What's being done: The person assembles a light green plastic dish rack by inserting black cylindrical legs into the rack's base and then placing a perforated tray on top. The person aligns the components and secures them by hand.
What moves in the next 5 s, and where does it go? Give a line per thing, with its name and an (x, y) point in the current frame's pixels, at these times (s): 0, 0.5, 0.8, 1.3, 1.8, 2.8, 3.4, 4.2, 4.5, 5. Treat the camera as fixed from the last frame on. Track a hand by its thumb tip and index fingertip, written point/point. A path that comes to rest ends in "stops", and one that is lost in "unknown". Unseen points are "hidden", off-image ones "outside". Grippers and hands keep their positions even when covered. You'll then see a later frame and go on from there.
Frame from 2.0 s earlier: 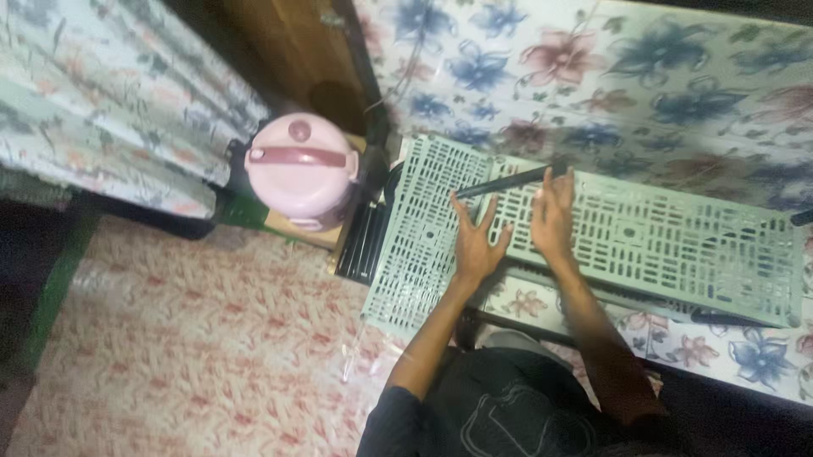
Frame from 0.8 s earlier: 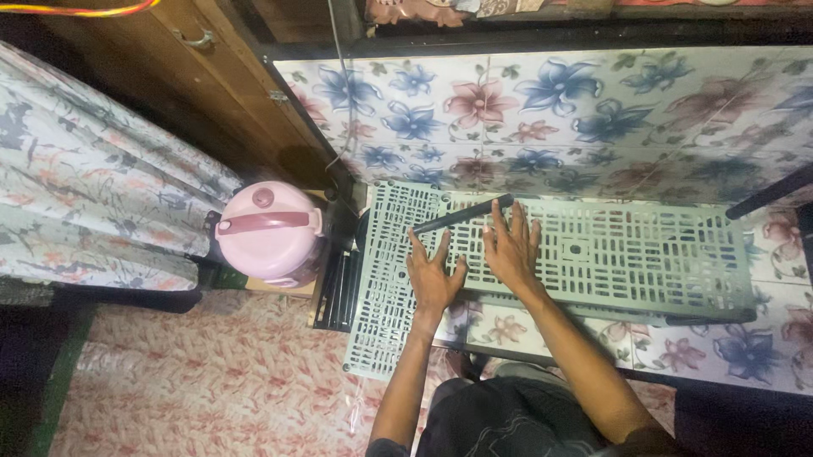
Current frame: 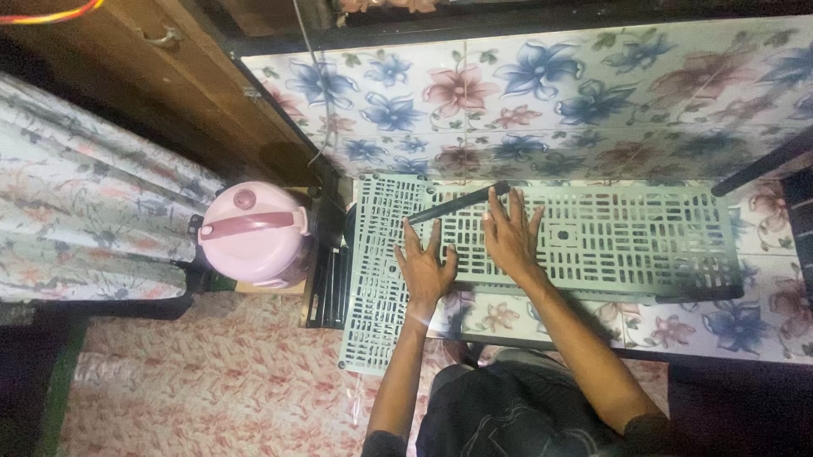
black cylindrical rack leg: (459, 203) (486, 188) (491, 190) (475, 180) (429, 174) (421, 168) (420, 173) stops
left hand: (451, 248)/(436, 219) (463, 221)/(446, 188) (461, 221)/(434, 188) (443, 212)/(430, 191) (443, 205)/(423, 189) (434, 190)/(421, 183) (432, 192)/(418, 189) stops
right hand: (485, 218)/(493, 190) (512, 211)/(523, 185) (517, 216)/(528, 189) (503, 205)/(519, 173) (429, 189)/(430, 150) (411, 155)/(414, 130) (407, 158)/(411, 127) (408, 160)/(409, 133) (403, 160)/(421, 149) (409, 163)/(412, 136)

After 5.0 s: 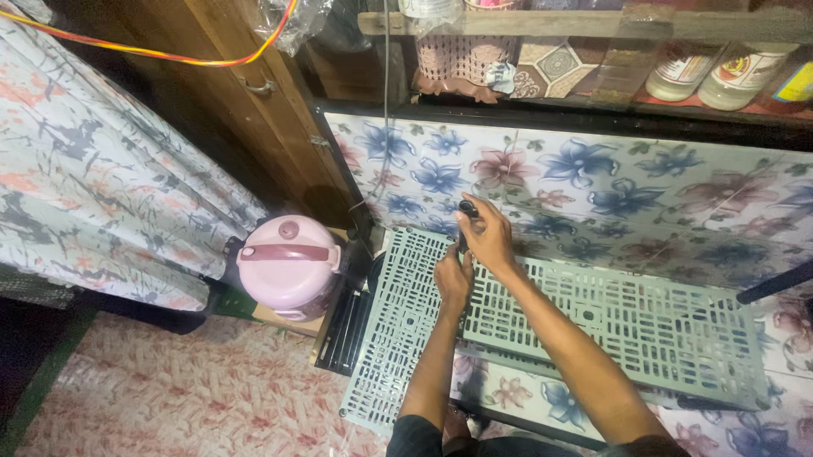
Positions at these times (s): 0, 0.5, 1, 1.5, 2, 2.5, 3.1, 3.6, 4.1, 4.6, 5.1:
right hand: (459, 216)/(464, 195) (454, 215)/(466, 203) (455, 215)/(473, 210) (456, 215)/(461, 193) (454, 216)/(469, 202) (455, 214)/(468, 204) (458, 216)/(463, 199) (454, 220)/(464, 207) (454, 221)/(470, 216) (458, 224)/(467, 217) (453, 223)/(475, 219)

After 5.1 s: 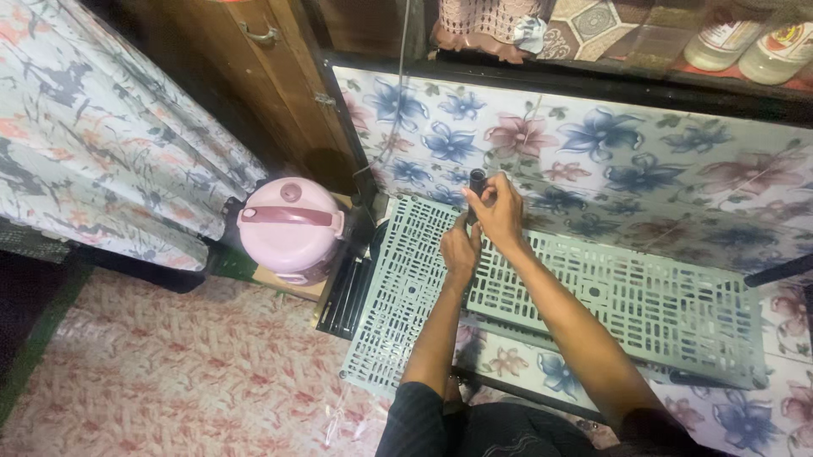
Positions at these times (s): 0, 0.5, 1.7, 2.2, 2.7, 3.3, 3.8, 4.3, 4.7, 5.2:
black cylindrical rack leg: hidden hidden (352, 320) (354, 313) (364, 284) (496, 258) (555, 272) (715, 352) (776, 423) outside
left hand: (479, 222)/(467, 213) (476, 230)/(471, 222) (361, 349)/(347, 348) (367, 344)/(343, 341) (363, 316)/(332, 307) (479, 297)/(449, 262) (526, 305)/(506, 268) (652, 361)/(654, 315) (692, 399)/(714, 365) (745, 432)/(780, 420)
right hand: (464, 193)/(487, 190) (468, 227)/(482, 211) (365, 300)/(364, 283) (364, 287)/(363, 274) (391, 292)/(393, 263) (528, 275)/(544, 254) (575, 297)/(602, 277) (709, 375)/(757, 375) outside outside

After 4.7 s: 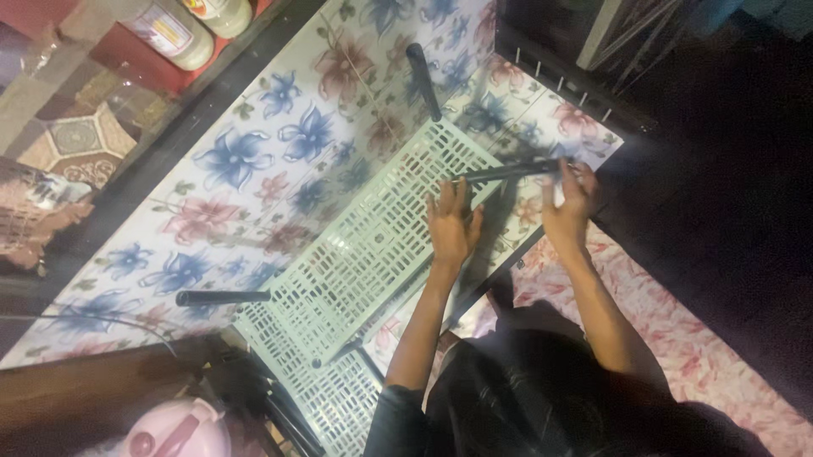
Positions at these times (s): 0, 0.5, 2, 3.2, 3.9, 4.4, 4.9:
black cylindrical rack leg: (513, 170) (572, 192) (515, 161) (516, 169) stops
left hand: (479, 209)/(460, 179) (516, 190)/(516, 163) (513, 190)/(504, 177) stops
right hand: (549, 183)/(563, 162) (619, 217)/(623, 199) (517, 147)/(527, 117) (523, 153)/(527, 124) (522, 151)/(527, 123) (514, 151)/(541, 141) (527, 153)/(534, 131)

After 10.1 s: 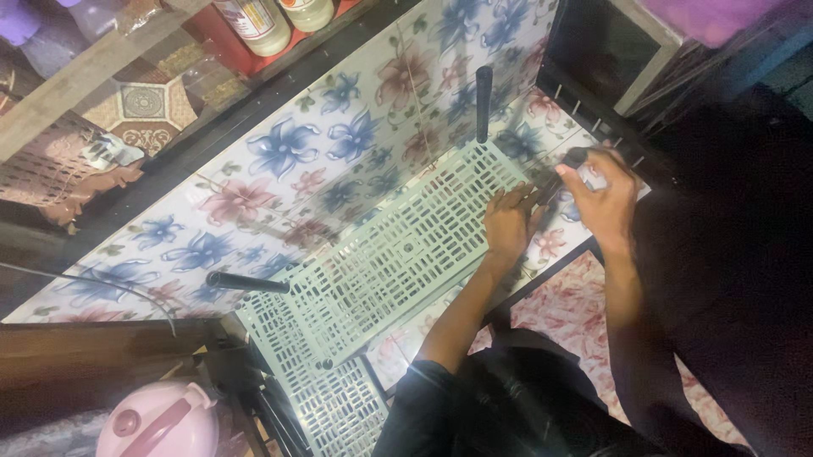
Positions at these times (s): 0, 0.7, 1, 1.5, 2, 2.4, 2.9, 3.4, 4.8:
black cylindrical rack leg: hidden hidden hidden hidden hidden hidden (300, 453) outside (354, 315)
left hand: (542, 208)/(538, 193) (545, 211)/(537, 195) (544, 211)/(539, 197) (494, 244)/(477, 208) (361, 365)/(326, 355) (339, 452)/outside outside outside (345, 358)/(312, 354)
right hand: (559, 168)/(574, 156) (563, 172)/(572, 148) (551, 168)/(581, 152) (466, 237)/(469, 202) (341, 378)/(324, 349) outside/(298, 440) (279, 435)/(272, 428) (262, 441)/(253, 432) (399, 303)/(385, 275)

